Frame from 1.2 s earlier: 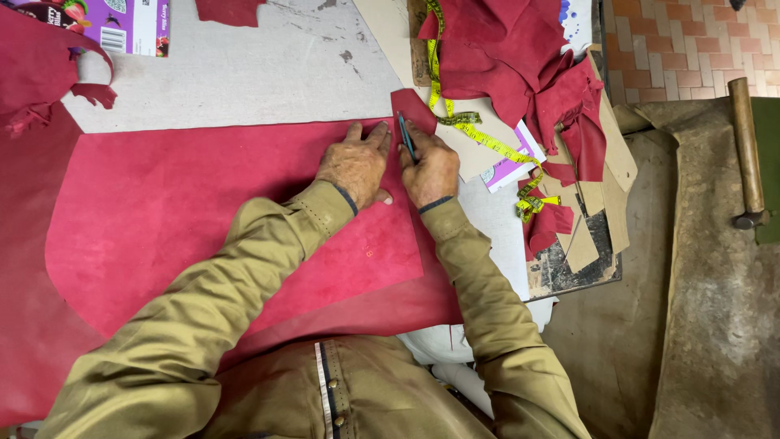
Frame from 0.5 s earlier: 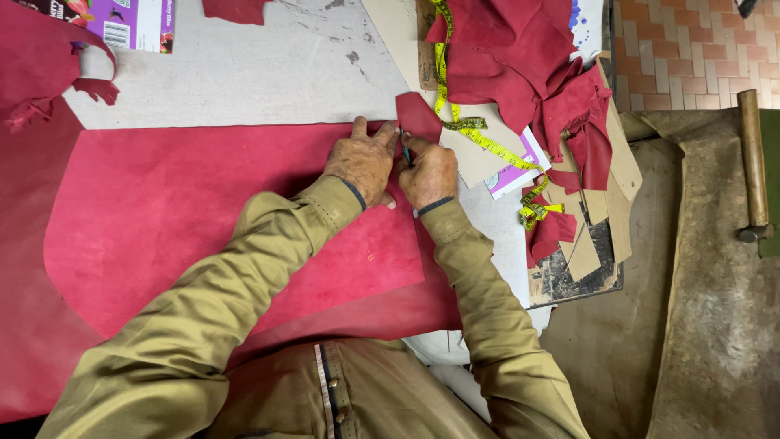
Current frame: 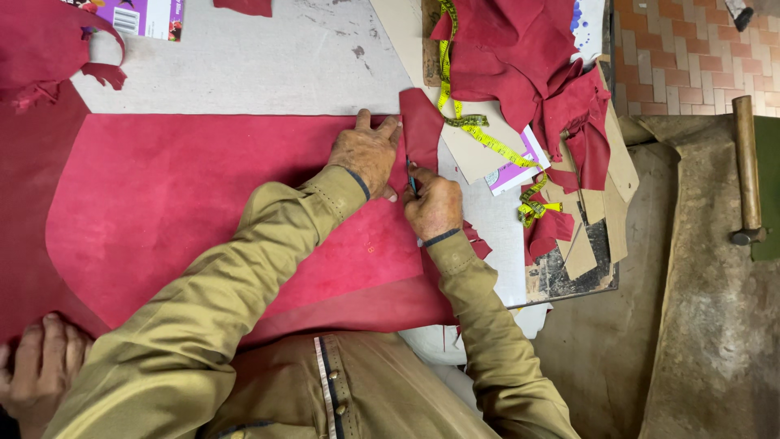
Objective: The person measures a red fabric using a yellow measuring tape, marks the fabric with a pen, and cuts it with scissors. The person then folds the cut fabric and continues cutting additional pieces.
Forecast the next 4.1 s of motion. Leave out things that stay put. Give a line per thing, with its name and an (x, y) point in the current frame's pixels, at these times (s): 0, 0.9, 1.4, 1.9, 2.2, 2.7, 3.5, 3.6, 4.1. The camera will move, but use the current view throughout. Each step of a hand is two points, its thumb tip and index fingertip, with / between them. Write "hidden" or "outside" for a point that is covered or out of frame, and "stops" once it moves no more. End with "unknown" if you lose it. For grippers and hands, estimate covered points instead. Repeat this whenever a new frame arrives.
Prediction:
blue-handled cutting knife: (412, 183) (439, 174) (443, 176) (411, 204) (409, 203) (405, 207) (414, 261) (415, 269) (420, 295)
left hand: (388, 205)/(393, 125) (402, 213)/(395, 179) (391, 215)/(391, 180) (388, 225)/(389, 179) (388, 226)/(390, 179) (387, 227)/(390, 178) (391, 237)/(388, 181) stops
right hand: (411, 191)/(411, 169) (433, 188)/(443, 170) (434, 179)/(449, 160) (408, 210)/(411, 187) (407, 210)/(408, 188) (404, 214)/(405, 191) (410, 267)/(412, 246) (411, 274)/(413, 253) (418, 300)/(419, 279)

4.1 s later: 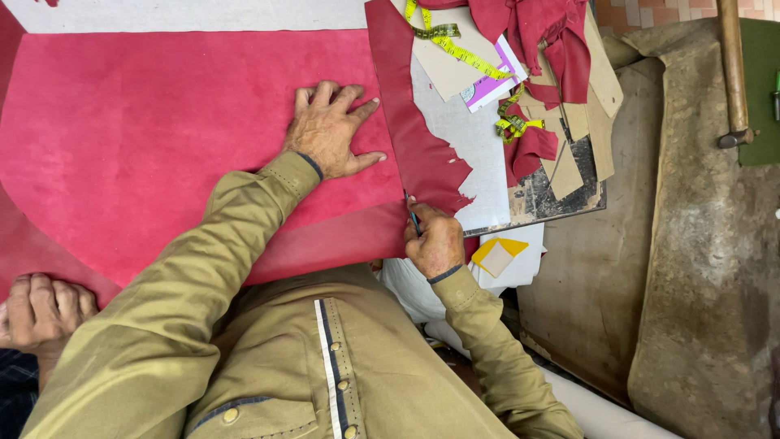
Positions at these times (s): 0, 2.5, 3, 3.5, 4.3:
blue-handled cutting knife: (413, 218) (224, 219) (174, 100) (26, 35) (24, 27)
pinkish-red cut leather panel: (185, 134) (185, 134) (185, 134) (218, 168) (225, 157)
right hand: (411, 223)/(411, 202) (224, 227)/(219, 202) (161, 96)/(149, 52) (52, 105)/outside (48, 109)/(19, 122)

